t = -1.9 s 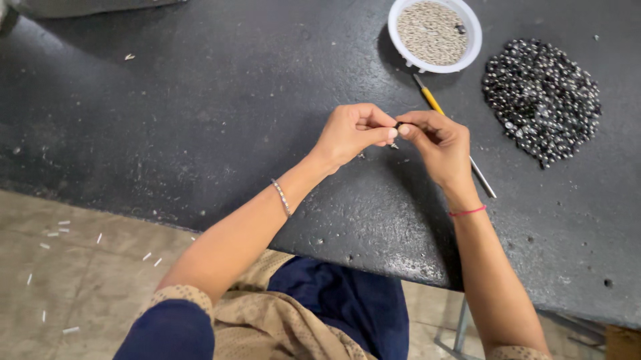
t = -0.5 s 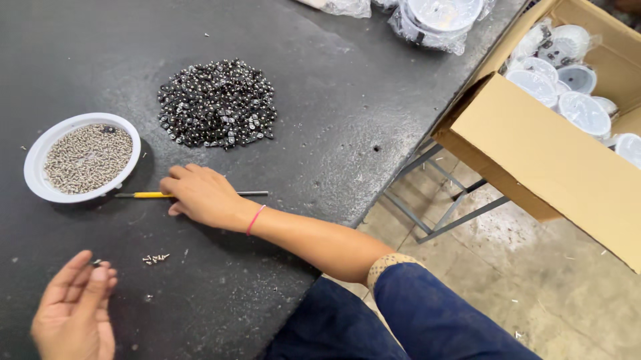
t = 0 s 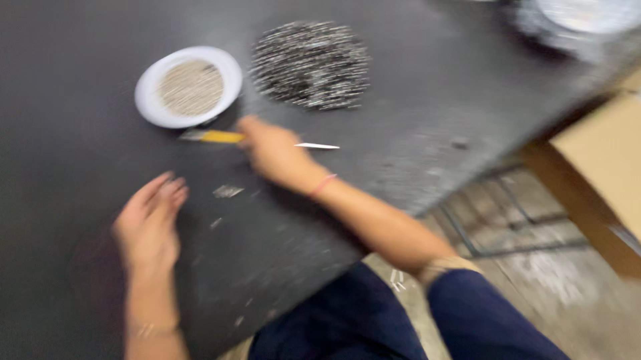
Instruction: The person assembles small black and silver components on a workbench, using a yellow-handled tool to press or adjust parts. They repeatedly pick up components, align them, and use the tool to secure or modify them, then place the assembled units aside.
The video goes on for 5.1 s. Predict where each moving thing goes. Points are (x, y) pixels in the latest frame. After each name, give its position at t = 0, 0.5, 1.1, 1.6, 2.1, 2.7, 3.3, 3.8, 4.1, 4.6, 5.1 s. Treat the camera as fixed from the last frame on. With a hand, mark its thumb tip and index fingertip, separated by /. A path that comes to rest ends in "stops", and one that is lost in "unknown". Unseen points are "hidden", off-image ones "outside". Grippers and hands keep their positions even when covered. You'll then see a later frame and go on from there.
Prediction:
yellow-handled metal tool: (258, 141) (257, 148) (256, 151) (257, 152) (259, 154) (258, 155) (261, 149) (260, 152) stops
small black component: (172, 177) (186, 165) (188, 169) (192, 171) (194, 174) stops
left hand: (167, 190)/(166, 178) (183, 173)/(184, 163) (188, 173)/(188, 165) (190, 175)/(190, 166) (194, 178)/(191, 168) stops
right hand: (248, 144)/(248, 136) (239, 156)/(235, 147) (240, 162)/(237, 152) (241, 163)/(236, 153) (241, 164)/(240, 153) (242, 162)/(240, 153) (247, 155)/(247, 153) (247, 153)/(244, 154) (247, 159)/(244, 153) stops

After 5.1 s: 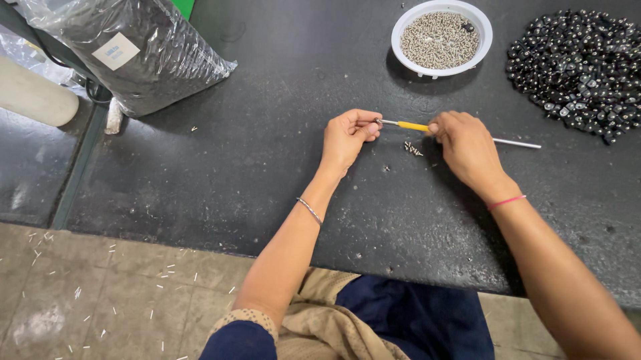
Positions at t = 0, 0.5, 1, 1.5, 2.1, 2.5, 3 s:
yellow-handled metal tool: (461, 134) (460, 136) (467, 135) (474, 161) (474, 161) (461, 161) (468, 151)
small black component: (378, 121) (379, 121) (377, 119) (398, 135) hidden hidden hidden
left hand: (375, 125)/(379, 117) (376, 125)/(380, 117) (374, 124)/(378, 112) (392, 138)/(395, 112) (382, 125)/(376, 100) (370, 113)/(372, 103) (421, 157)/(424, 136)
right hand: (431, 129)/(433, 127) (428, 133)/(431, 127) (440, 127)/(435, 125) (407, 141)/(404, 130) (465, 109)/(468, 83) (432, 149)/(439, 136) (448, 135)/(453, 128)

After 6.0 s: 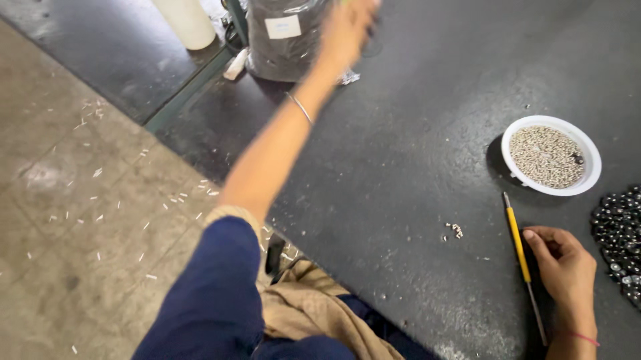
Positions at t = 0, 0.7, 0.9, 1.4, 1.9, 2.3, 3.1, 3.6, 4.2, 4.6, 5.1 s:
yellow-handled metal tool: (525, 268) (525, 268) (525, 268) (520, 265) (570, 276) (569, 278) (580, 288) stops
handful of black components: hidden (409, 173) (410, 175) (411, 180) (411, 180) (420, 178) (436, 174) (434, 171) stops
right hand: (529, 234)/(533, 234) (528, 238)/(531, 234) (527, 238)/(530, 233) (509, 243)/(521, 237) (565, 254)/(572, 254) (563, 253)/(572, 256) (452, 233)/(453, 220) (461, 259)/(445, 240) (456, 243)/(452, 228) (449, 238)/(451, 230) (469, 245)/(473, 226)

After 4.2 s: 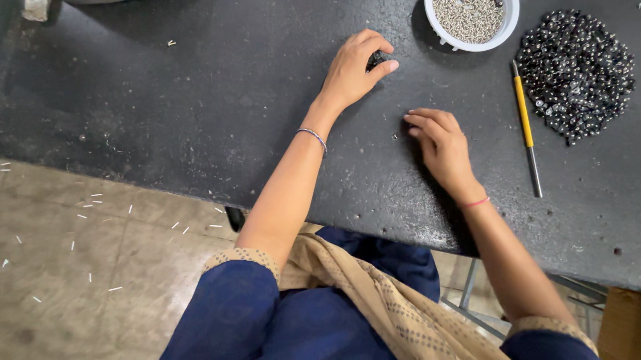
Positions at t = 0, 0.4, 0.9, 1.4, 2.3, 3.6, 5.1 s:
handful of black components: (376, 61) (375, 61) (372, 61) (371, 62) (367, 63) (359, 71) (359, 71)
small cluster of silver screws: hidden hidden (412, 120) (407, 110) hidden (411, 100) (411, 100)
pinch of silver screws: hidden hidden hidden hidden hidden (468, 5) (434, 94)
left hand: (394, 65)/(387, 53) (393, 67)/(386, 53) (391, 58)/(385, 47) (391, 59)/(384, 48) (389, 60)/(383, 49) outside/(363, 7) (366, 20)/(369, 25)
right hand: (416, 132)/(409, 118) (409, 129)/(409, 120) (428, 129)/(428, 108) (409, 119)/(411, 99) (421, 107)/(409, 101) (465, 8)/outside (441, 89)/(445, 69)

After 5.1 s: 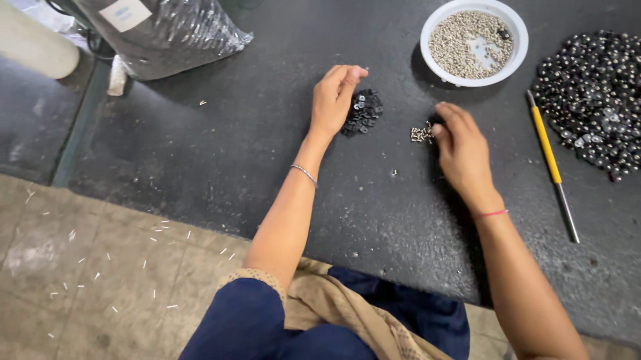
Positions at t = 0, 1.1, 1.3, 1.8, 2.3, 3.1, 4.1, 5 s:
small black component: hidden hidden hidden hidden hidden (400, 104) (423, 126) (428, 131)
left hand: (355, 69)/(361, 71) (363, 91)/(366, 84) (354, 87)/(356, 83) (366, 109)/(365, 99) (368, 113)/(363, 106) (395, 108)/(393, 100) (420, 131)/(416, 126) (422, 138)/(422, 133)
right hand: (436, 127)/(438, 106) (426, 135)/(424, 128) (433, 132)/(430, 125) (434, 131)/(431, 124) (471, 115)/(469, 109) (452, 147)/(452, 134) (432, 129)/(435, 123) (435, 135)/(433, 126)

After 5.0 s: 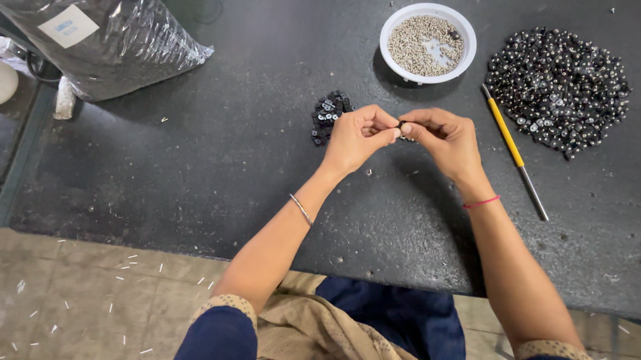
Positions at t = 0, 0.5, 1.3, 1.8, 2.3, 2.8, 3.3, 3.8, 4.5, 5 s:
small black component: (401, 125) (385, 107) (379, 110) (371, 102) (366, 107) (384, 115) (400, 123) (400, 128) (399, 131) hidden
left hand: (396, 132)/(395, 127) (379, 115)/(376, 110) (371, 107)/(377, 103) (366, 105)/(374, 99) (369, 110)/(372, 107) (381, 119)/(385, 111) (395, 132)/(394, 125) (395, 133)/(393, 128) (396, 134)/(393, 130) (315, 83)/(313, 76)
right hand: (408, 128)/(405, 119) (427, 131)/(425, 120) (421, 130)/(422, 123) (425, 117)/(426, 108) (425, 117)/(428, 110) (413, 121)/(416, 116) (406, 127)/(411, 120) (405, 131)/(405, 121) (403, 132)/(403, 130) (538, 97)/(548, 77)

